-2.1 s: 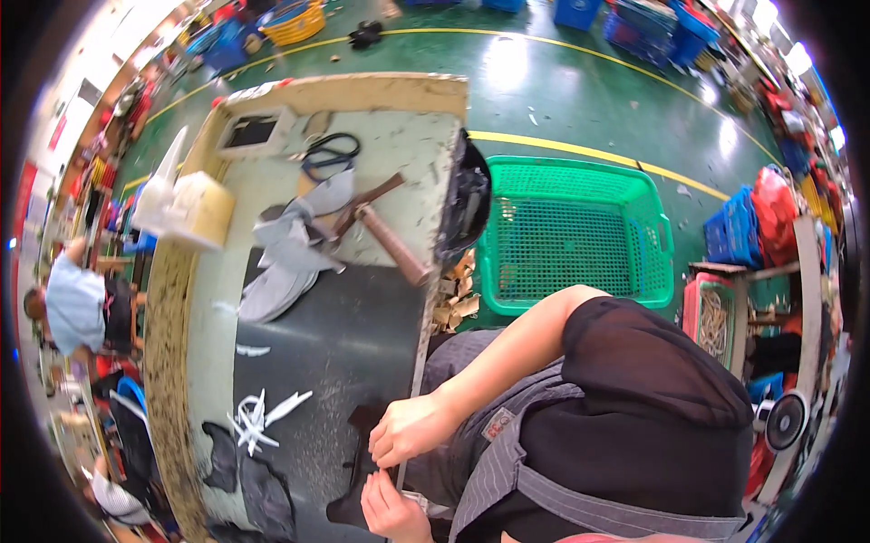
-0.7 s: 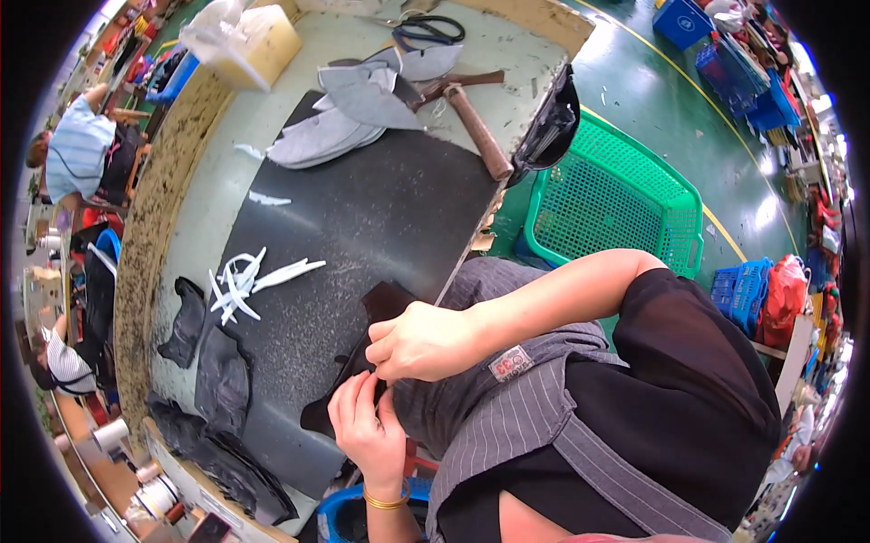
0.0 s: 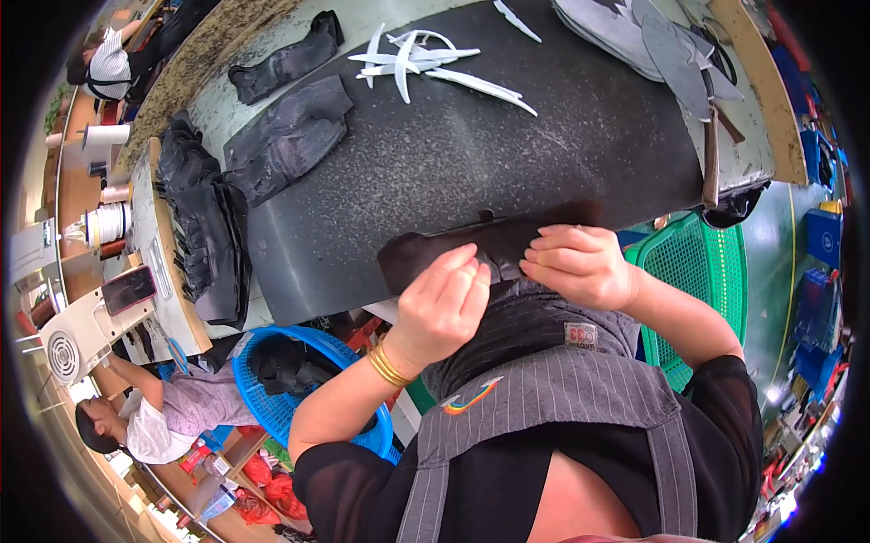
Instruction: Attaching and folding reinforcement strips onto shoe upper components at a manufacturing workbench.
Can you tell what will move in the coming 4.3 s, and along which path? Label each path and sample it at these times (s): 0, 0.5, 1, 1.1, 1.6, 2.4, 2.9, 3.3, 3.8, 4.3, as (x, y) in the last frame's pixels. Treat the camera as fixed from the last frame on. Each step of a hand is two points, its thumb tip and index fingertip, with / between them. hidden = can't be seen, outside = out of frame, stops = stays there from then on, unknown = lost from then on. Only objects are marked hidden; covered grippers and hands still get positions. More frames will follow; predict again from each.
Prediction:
black leather shoe upper: (489, 244) (478, 238) (487, 233) (489, 232) (490, 232) (458, 228) (183, 211) (206, 244) stops
black leather shoe upper: (288, 136) (288, 136) (288, 136) (288, 136) (288, 136) (288, 136) (288, 136) (299, 133) (429, 188) (395, 221)
gray half-moon reinforcement piece: (676, 65) (676, 65) (676, 65) (676, 65) (676, 65) (676, 65) (676, 65) (676, 65) (676, 65) (618, 35)
left hand: (474, 278)/(478, 266) (438, 284)/(454, 257) (496, 279)/(501, 259) (497, 275)/(502, 258) (499, 276)/(505, 261) (435, 273)/(427, 233) (239, 269)/(219, 250) (300, 178)/(295, 145) (481, 260)/(456, 210) (597, 74)/(599, 54)
right hand: (540, 283)/(526, 265) (524, 271)/(505, 255) (555, 280)/(528, 255) (564, 272)/(537, 254) (578, 280)/(559, 260) (498, 277)/(467, 255) (539, 180)/(527, 156) (375, 208)/(373, 193) (597, 76)/(599, 43) (662, 100)/(655, 82)

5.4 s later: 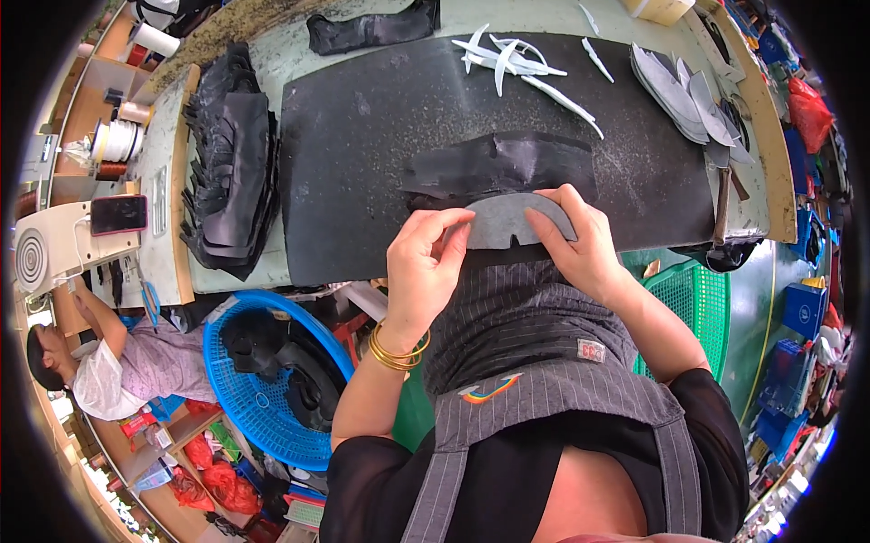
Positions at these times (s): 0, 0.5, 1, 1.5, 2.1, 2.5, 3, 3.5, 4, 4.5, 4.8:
gray half-moon reinforcement piece: (514, 219) (535, 204) (527, 191) (533, 228) (539, 224) (529, 232) stops
thin white reinforcement strip: (564, 102) (564, 102) (564, 102) (564, 102) (564, 102) (556, 95) (650, 79) (665, 83) (527, 222) (515, 211) (522, 206)
left hand: (463, 229)/(466, 216) (496, 247)/(514, 198) (494, 232)/(512, 195) (512, 268)/(523, 224) (517, 270)/(531, 235) (550, 226)/(546, 203) (551, 78)/(549, 65) (607, 103)/(596, 97) (517, 276)/(509, 241) (530, 289)/(512, 242) (536, 296)/(515, 246)
right hand: (528, 217)/(536, 202) (527, 209)/(532, 189) (539, 234)/(534, 206) (565, 263)/(551, 240) (576, 263)/(570, 231) (568, 117)/(575, 104) (646, 83)/(639, 76) (665, 85)/(660, 68) (532, 227)/(533, 219) (517, 217)/(519, 209) (550, 215)/(553, 207)

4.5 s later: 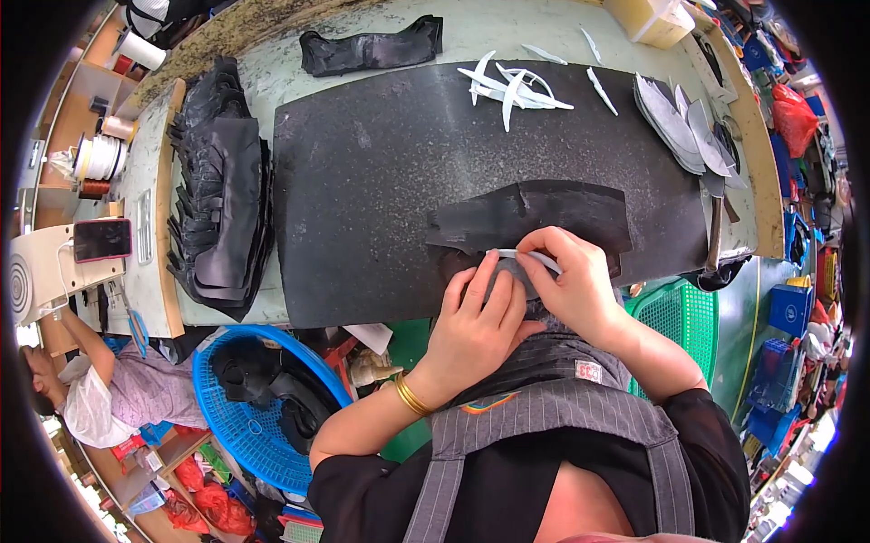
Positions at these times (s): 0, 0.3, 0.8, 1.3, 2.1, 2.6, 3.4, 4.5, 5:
black leather shoe upper: (527, 227) (527, 227) (527, 227) (519, 219) (529, 250) (523, 257) (527, 258) (543, 258) (531, 260)
left hand: (533, 326)/(517, 282) (538, 331)/(519, 284) (566, 326)/(537, 252) (555, 316)/(530, 249) (508, 269)/(506, 256) (492, 278)/(503, 250) (522, 309)/(522, 288) (562, 293)/(559, 277) (563, 285)/(561, 276)
right hand: (522, 257)/(524, 248) (555, 255)/(558, 247) (559, 244)/(570, 235) (572, 222)/(595, 191) (554, 279)/(550, 260) (557, 282)/(541, 246) (559, 310)/(543, 281) (569, 241)/(585, 241) (569, 233)/(576, 225)

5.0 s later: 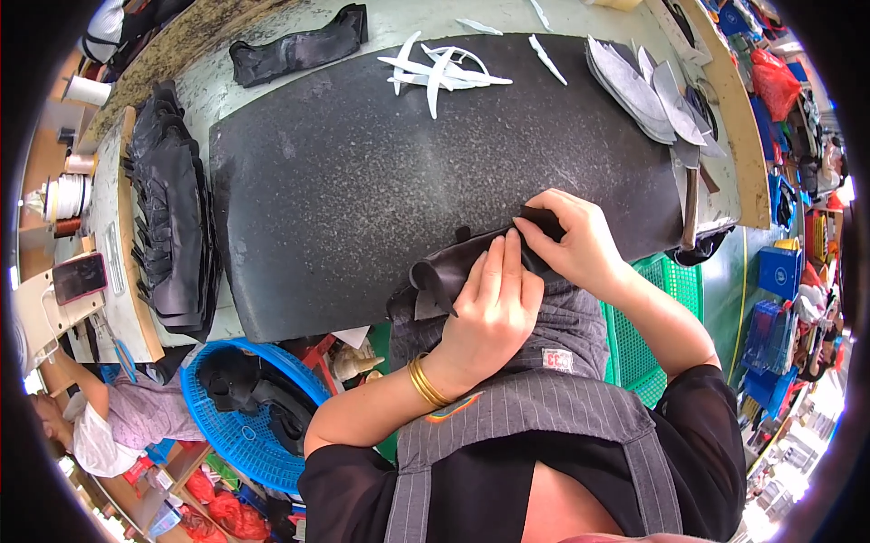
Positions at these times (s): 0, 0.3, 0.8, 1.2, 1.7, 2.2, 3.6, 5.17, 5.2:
black leather shoe upper: (478, 254) (477, 255) (464, 253) (457, 259) (452, 255) (449, 255) (449, 253) (455, 263) (456, 260)
left hand: (514, 279)/(511, 269) (510, 283)/(521, 243) (515, 272)/(522, 229) (485, 313)/(492, 286) (406, 303)/(413, 271) (429, 309)/(420, 284) (415, 279)/(399, 267) (373, 256)/(377, 283) (378, 251)/(377, 281)
right hand: (517, 222)/(525, 212) (531, 225)/(546, 222) (538, 261)/(541, 218) (510, 346)/(480, 258) (439, 286)/(443, 266) (452, 271)/(458, 266) (443, 263)/(439, 248) (455, 298)/(434, 264) (455, 298)/(435, 265)

